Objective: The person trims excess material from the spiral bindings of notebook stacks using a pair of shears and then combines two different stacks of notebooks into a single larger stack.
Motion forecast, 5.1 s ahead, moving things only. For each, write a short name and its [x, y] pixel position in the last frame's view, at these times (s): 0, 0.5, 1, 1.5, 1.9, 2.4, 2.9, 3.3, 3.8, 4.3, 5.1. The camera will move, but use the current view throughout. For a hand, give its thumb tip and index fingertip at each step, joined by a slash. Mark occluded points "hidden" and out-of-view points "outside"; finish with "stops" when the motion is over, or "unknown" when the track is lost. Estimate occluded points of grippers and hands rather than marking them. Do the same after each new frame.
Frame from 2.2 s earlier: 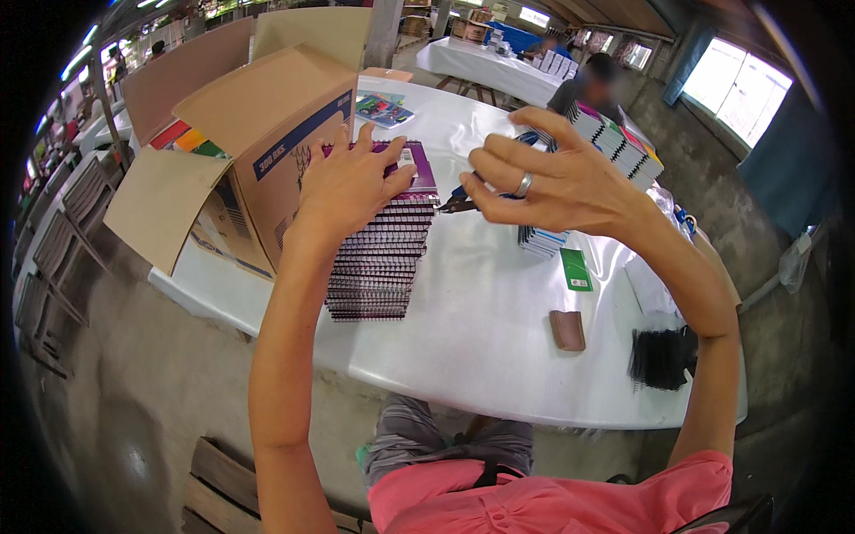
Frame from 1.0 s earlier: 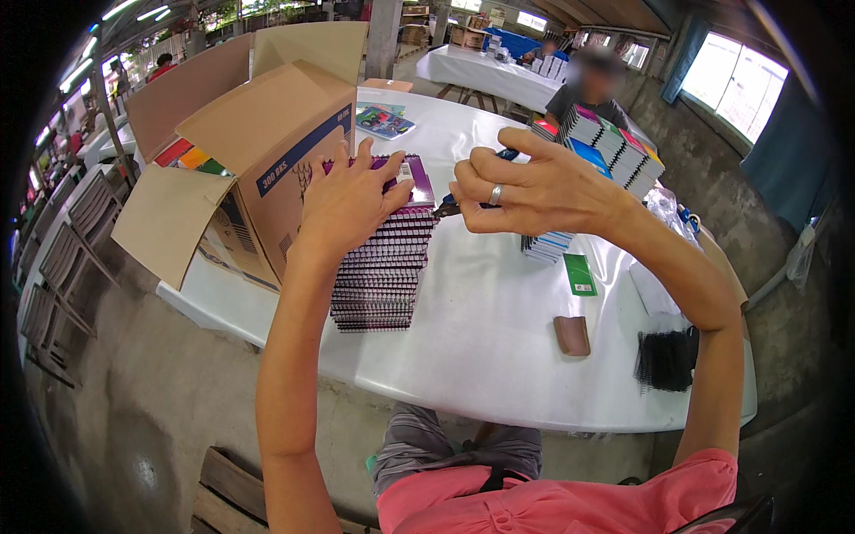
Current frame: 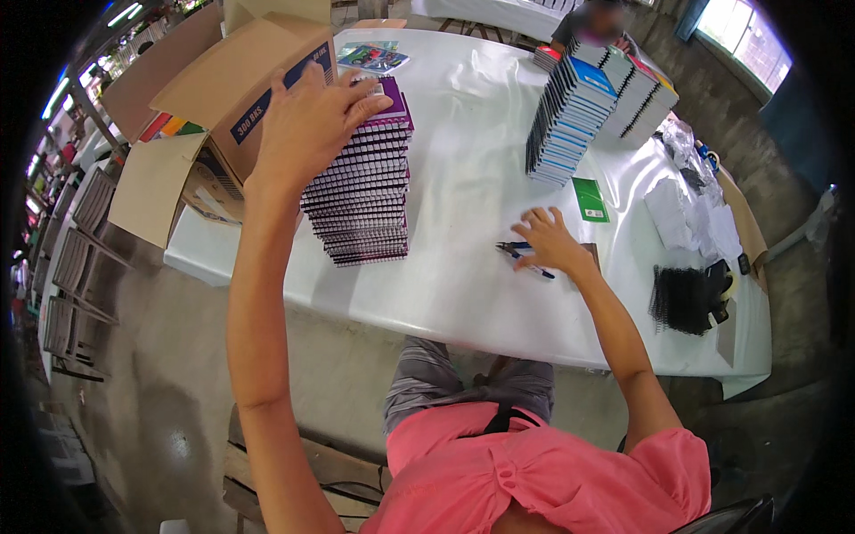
stack of purple spiral notebooks: [361, 180] [345, 171] [348, 182] [370, 201] [379, 185] [403, 161] [423, 187] [423, 187] [423, 187] [412, 180] [411, 180]
blue-handled shears: [522, 254] [533, 248] [533, 248] [533, 248] [533, 248] [533, 248] [521, 252] [507, 271] [501, 253] [468, 208] [460, 193]
left hand: [371, 103]/[365, 80] [323, 279]/[317, 272] [316, 248]/[330, 246] [310, 215]/[327, 212] [308, 126]/[338, 136] [318, 96]/[350, 137] [399, 54]/[397, 24] [420, 182]/[419, 137] [471, 140]/[467, 114] [433, 152]/[505, 145] [437, 153]/[506, 141]
right hand: [514, 266]/[517, 228] [401, 151]/[380, 191] [395, 200]/[371, 224] [375, 291]/[392, 268] [389, 298]/[390, 264] [294, 245]/[281, 197] [518, 273]/[526, 236] [508, 287]/[515, 263] [509, 249]/[449, 261] [470, 179]/[397, 224] [457, 180]/[401, 229]

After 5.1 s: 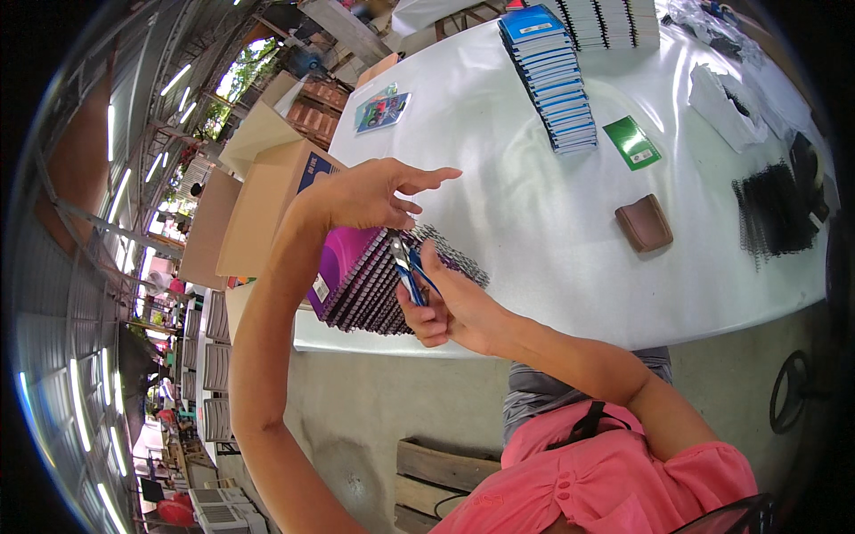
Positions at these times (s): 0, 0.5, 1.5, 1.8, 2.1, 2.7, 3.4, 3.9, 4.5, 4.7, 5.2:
stack of purple spiral notebooks: [373, 279] [375, 279] [383, 278] [384, 280] [385, 281] [391, 281] stops
blue-handled shears: [410, 271] [418, 279] [424, 275] [427, 292] [426, 278] [435, 276] [440, 296] [439, 302] [440, 285] [445, 302] [446, 291]
left hand: [407, 225]/[463, 171] [407, 227]/[461, 173] [415, 235]/[470, 188] [417, 239]/[473, 188] [419, 239]/[470, 193] [425, 240]/[474, 199] [425, 244]/[478, 206] [427, 247]/[477, 207] [428, 249]/[470, 218] [428, 248]/[465, 218] [434, 252]/[470, 225]
right hand: [432, 240]/[402, 305] [441, 238]/[398, 303] [450, 245]/[418, 306] [448, 253]/[407, 315] [449, 246]/[417, 308] [459, 248]/[426, 306] [460, 256]/[419, 315] [458, 267]/[422, 321] [462, 258]/[434, 314] [465, 266]/[429, 318] [463, 267]/[440, 324]

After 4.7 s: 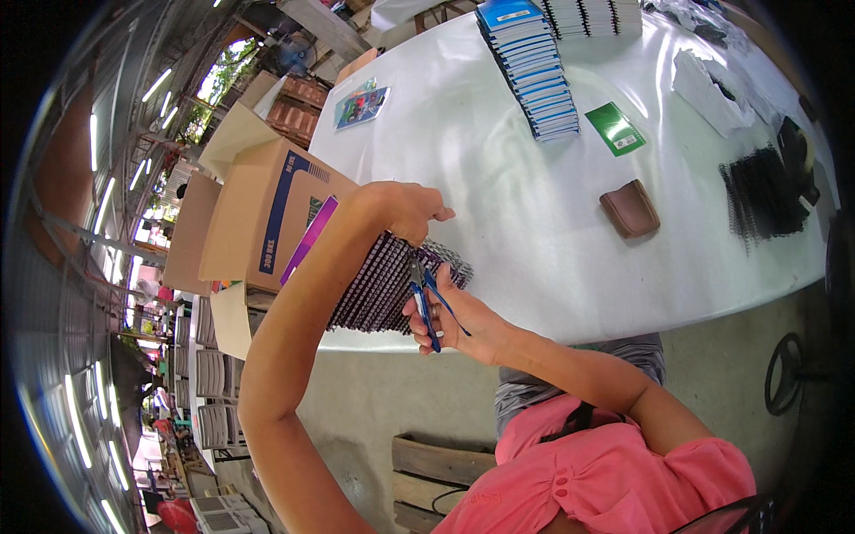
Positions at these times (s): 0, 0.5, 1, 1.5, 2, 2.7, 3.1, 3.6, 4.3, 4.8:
blue-handled shears: [427, 296] [428, 285] [430, 297] [433, 299] [434, 285] [434, 289] [442, 299] [448, 303] [449, 303] [449, 294]
left hand: [408, 243]/[445, 210] [414, 246]/[452, 217] [411, 244]/[448, 216] [415, 241]/[457, 216] [417, 245]/[457, 219] [425, 249]/[458, 228] [428, 250]/[462, 228] [430, 250]/[462, 226] [432, 255]/[468, 222] [432, 252]/[476, 226]
right hand: [446, 259]/[412, 314] [445, 260]/[424, 320] [450, 254]/[413, 309] [448, 266]/[416, 317] [448, 261]/[428, 313] [452, 263]/[429, 315] [459, 265]/[429, 314] [464, 273]/[432, 321] [463, 267]/[436, 319] [462, 269]/[441, 319]

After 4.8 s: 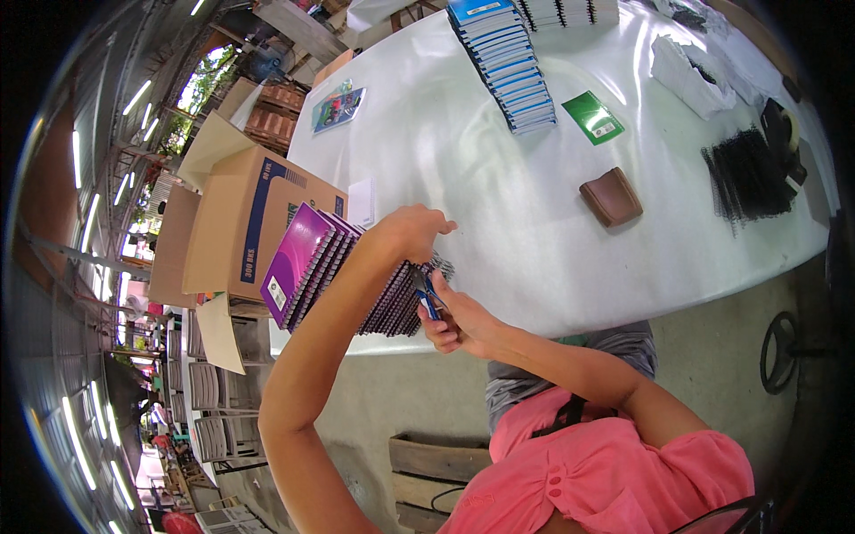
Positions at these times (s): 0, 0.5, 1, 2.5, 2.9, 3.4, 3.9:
blue-handled shears: [429, 294] [431, 290] [436, 301] [443, 304] [443, 293] [443, 307] [445, 295]
left hand: [411, 252]/[454, 223] [413, 252]/[458, 231] [418, 252]/[451, 239] [435, 261]/[435, 252] stops
right hand: [440, 267]/[423, 319] [446, 261]/[422, 314] [450, 271]/[423, 321] [454, 271]/[431, 319] [454, 269]/[438, 317] [454, 275]/[429, 320] [457, 271]/[441, 316]

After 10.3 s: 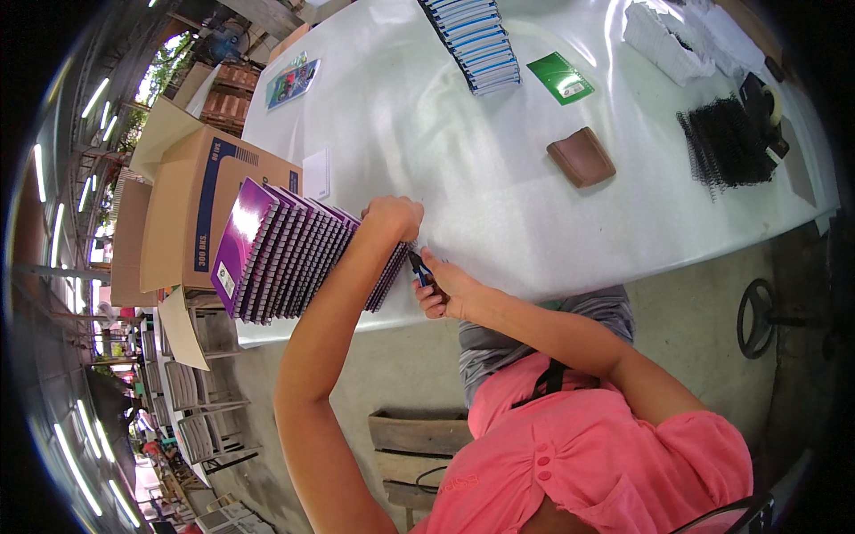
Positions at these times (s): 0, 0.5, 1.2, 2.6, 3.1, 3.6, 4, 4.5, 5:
blue-handled shears: [422, 272] [424, 276] [443, 269] [543, 196] stops
black spiral wire clippings: hidden hidden hidden [427, 254] [442, 237] stops
left hand: [399, 231]/[407, 221] [400, 231]/[408, 220] [412, 228]/[420, 218] [371, 247]/[358, 196] [421, 331]/[405, 305] [466, 292]/[452, 259] [467, 295]/[454, 261] [485, 284]/[465, 252] [475, 277]/[445, 252]
right hand: [423, 244]/[416, 288] [426, 242]/[411, 291] [438, 242]/[444, 285] [434, 278]/[405, 232] [427, 195]/[424, 176] [325, 223]/[310, 219] [342, 229]/[337, 230] [372, 224]/[361, 219] [407, 192]/[405, 183]

